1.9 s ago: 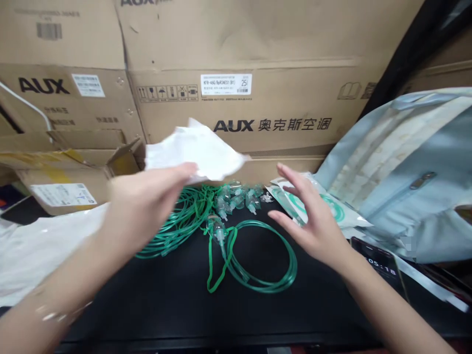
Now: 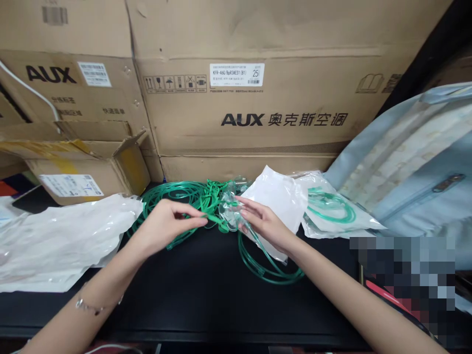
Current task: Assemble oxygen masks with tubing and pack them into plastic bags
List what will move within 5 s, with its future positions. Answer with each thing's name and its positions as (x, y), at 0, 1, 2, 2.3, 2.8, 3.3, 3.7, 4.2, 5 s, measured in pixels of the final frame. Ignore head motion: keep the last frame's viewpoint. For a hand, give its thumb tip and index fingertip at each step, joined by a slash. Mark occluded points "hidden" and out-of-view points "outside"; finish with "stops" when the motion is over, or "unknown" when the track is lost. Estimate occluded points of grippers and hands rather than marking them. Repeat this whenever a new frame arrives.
white and clear plastic bag: (276, 204) (276, 204) (276, 204) (276, 204) (276, 204) (272, 202) (280, 191) (277, 199) (271, 196)
oxygen mask with green tubing: (251, 236) (259, 243) (256, 247) (258, 246) (259, 247) (267, 262) (282, 263) (286, 274) (242, 268)
left hand: (208, 221)/(207, 221) (233, 241)/(245, 219) (234, 230)/(231, 211) (237, 221)/(229, 210) (236, 224)/(233, 215) (247, 234)/(245, 226) (269, 236)/(272, 227) (268, 247)/(265, 241) (232, 229)/(228, 229)
right hand: (238, 211)/(231, 196) (239, 224)/(236, 221) (231, 233)/(230, 234) (233, 228)/(232, 229) (234, 227)/(229, 226) (273, 249)/(265, 238) (289, 221)/(283, 216) (289, 223)/(284, 223) (264, 229)/(257, 219)

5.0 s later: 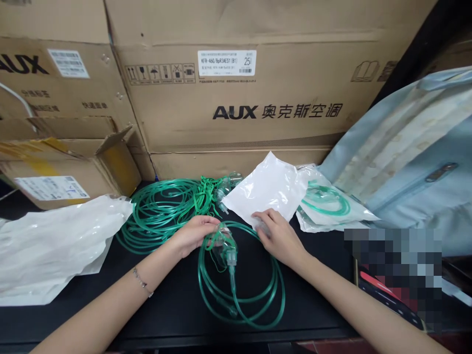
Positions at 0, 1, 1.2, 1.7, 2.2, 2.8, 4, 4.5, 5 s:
white and clear plastic bag: (267, 192) (268, 194) (268, 194) (268, 194) (268, 194) (268, 194) (268, 194) (267, 197) (270, 201)
left hand: (228, 227)/(223, 227) (218, 250)/(232, 220) (217, 267)/(229, 213) (221, 242)/(220, 240) (228, 242)/(217, 230) (226, 235)/(226, 232) (226, 239)/(226, 228) (220, 237)/(222, 221) (232, 235)/(233, 217)
right hand: (260, 226)/(253, 216) (235, 244)/(231, 230) (238, 241)/(233, 230) (239, 240)/(233, 227) (235, 246)/(227, 233) (236, 244)/(230, 230) (252, 233)/(253, 223) (257, 237)/(250, 231) (260, 222)/(254, 226)

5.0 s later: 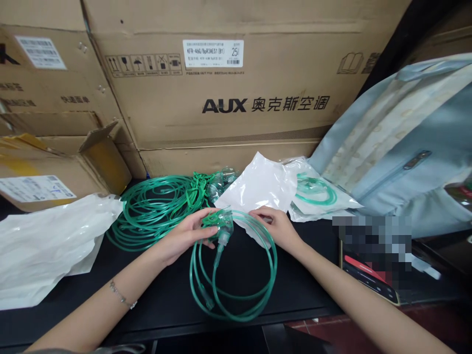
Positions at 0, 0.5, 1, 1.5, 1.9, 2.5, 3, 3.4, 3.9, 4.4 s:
white and clear plastic bag: (260, 193) (272, 190) (259, 186) (254, 193) (257, 186) (249, 211) (248, 211) (250, 210) (248, 209) (248, 214)
oxygen mask with green tubing: (231, 258) (236, 250) (230, 250) (230, 250) (229, 250) (223, 268) (228, 271) (232, 264) (229, 251) (227, 255)
left hand: (223, 227)/(225, 210) (234, 219)/(226, 200) (234, 210)/(224, 203) (227, 215)/(210, 203) (228, 218)/(220, 207) (208, 240)/(210, 216) (205, 257)/(193, 257) (212, 228)/(210, 235) (212, 214)/(208, 215) (205, 226)/(206, 220)
right hand: (251, 214)/(246, 218) (253, 216)/(245, 213) (246, 224)/(235, 221) (243, 221)/(235, 222) (242, 225)/(232, 226) (254, 260)/(235, 242) (251, 249)/(230, 239) (246, 240)/(228, 228) (240, 243)/(222, 229) (265, 313)/(247, 289)

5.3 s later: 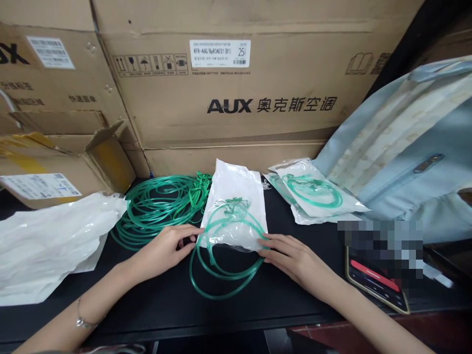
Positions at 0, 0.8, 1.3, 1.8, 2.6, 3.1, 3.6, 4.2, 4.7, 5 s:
white and clear plastic bag: (235, 206) (236, 209) (236, 205) (234, 209) (236, 210) (239, 206) (237, 213) (238, 215) stops
oxygen mask with green tubing: (229, 246) (234, 242) (233, 235) (232, 234) (234, 227) (236, 219) stops
left hand: (195, 242)/(208, 233) (203, 262)/(217, 243) (206, 259)/(215, 239) (207, 259)/(214, 244) (213, 256)/(216, 238) (214, 247)/(212, 239) (215, 249)/(213, 243) (219, 248)/(211, 247) (225, 251)/(210, 243) (221, 250)/(211, 244)
right hand: (270, 257)/(258, 254) (270, 258)/(256, 252) (264, 259)/(253, 252) (261, 261)/(249, 252) (259, 258)/(248, 252) (260, 253)/(250, 245) (253, 259)/(242, 245) (260, 251)/(245, 246) (258, 249)/(245, 243) (254, 255)/(244, 249)

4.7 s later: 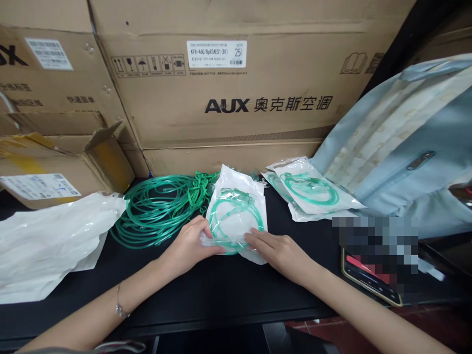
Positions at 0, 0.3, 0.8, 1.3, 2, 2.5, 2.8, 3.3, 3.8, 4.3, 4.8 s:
white and clear plastic bag: (237, 212) (236, 214) (236, 225) (233, 266) (233, 247) (244, 247) (246, 227) (243, 219) (235, 233) (235, 243) (233, 242)
oxygen mask with green tubing: (235, 219) (236, 219) (236, 221) (240, 249) (227, 240) (238, 237) (242, 219) (244, 209) (235, 225) (233, 233) (232, 234)
left hand: (223, 248)/(209, 241) (220, 247)/(210, 241) (212, 242)/(198, 244) (207, 221)/(201, 203) (229, 186)/(224, 185) (226, 191)/(219, 191) (222, 185)/(205, 164) (216, 250)/(216, 246) (220, 238)/(223, 218) (219, 189)/(220, 188) (217, 187)/(216, 188)
right hand: (256, 245)/(243, 241) (252, 252)/(242, 246) (260, 258)/(241, 254) (237, 218)/(232, 202) (240, 193)/(233, 190) (244, 187)/(245, 189) (259, 176)/(259, 179) (264, 174)/(265, 175) (250, 185)/(250, 180) (247, 188)/(244, 183) (248, 184)/(247, 182)

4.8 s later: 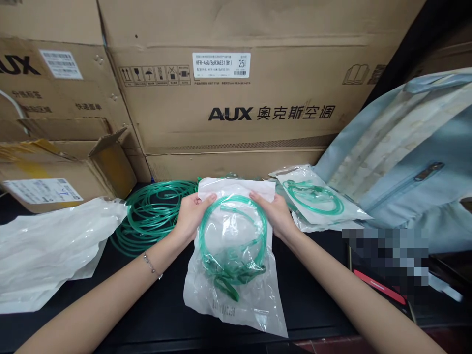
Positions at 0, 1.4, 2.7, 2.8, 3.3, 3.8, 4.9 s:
white and clear plastic bag: (235, 253) (228, 219) (230, 222) (230, 222) (230, 222) (230, 222) (238, 220)
oxygen mask with green tubing: (233, 245) (225, 219) (228, 218) (228, 218) (228, 218) (228, 218) (236, 216)
left hand: (219, 195)/(217, 196) (216, 214)/(199, 186) (210, 254)/(213, 220) (209, 254)/(212, 219) (208, 252)/(211, 220) (207, 253)/(211, 220) (206, 246)/(215, 236)
right hand: (251, 192)/(249, 190) (242, 208)/(241, 200) (254, 242)/(253, 215) (253, 245)/(251, 217) unknown

